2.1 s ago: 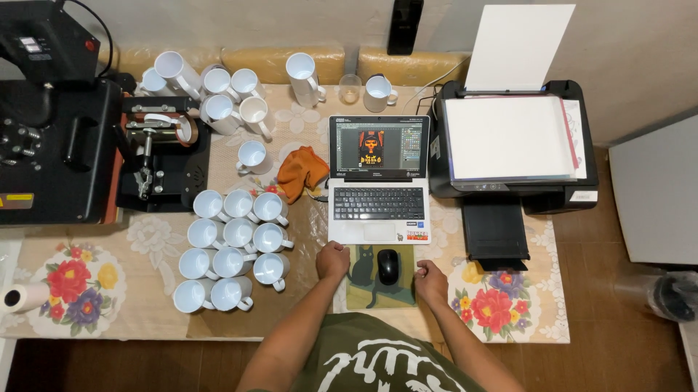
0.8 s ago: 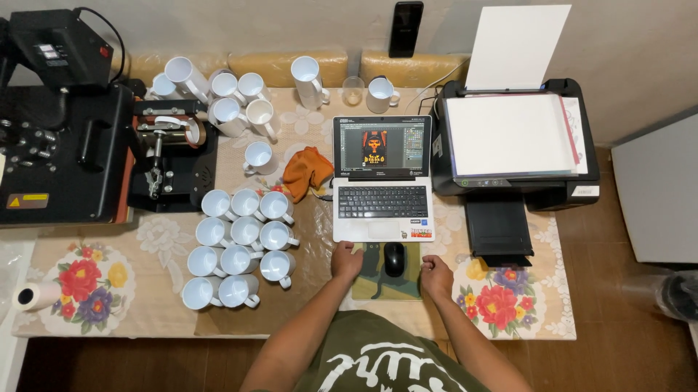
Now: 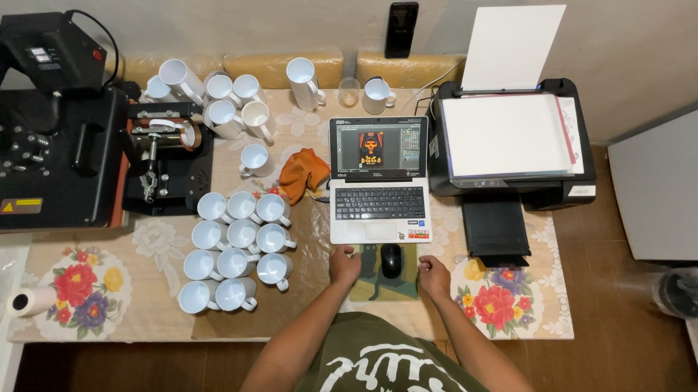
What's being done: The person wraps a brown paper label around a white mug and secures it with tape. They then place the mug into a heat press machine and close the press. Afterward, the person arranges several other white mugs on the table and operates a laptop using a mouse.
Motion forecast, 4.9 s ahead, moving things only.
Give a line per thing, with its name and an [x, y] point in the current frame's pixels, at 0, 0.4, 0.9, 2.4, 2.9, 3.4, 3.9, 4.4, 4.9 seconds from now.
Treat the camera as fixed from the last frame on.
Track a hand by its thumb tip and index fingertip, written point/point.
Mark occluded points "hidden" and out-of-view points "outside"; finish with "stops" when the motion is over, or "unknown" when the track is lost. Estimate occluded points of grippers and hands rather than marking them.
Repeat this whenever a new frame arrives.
left hand: [360, 254]/[353, 251] [360, 254]/[353, 252] [359, 255]/[353, 252] [350, 250]/[350, 229] [350, 255]/[348, 231] [346, 254]/[347, 232] stops
right hand: [422, 265]/[419, 259] [418, 269]/[419, 259] [385, 267]/[399, 248] [388, 280]/[384, 251] [381, 280]/[383, 250] [381, 274]/[383, 249] stops

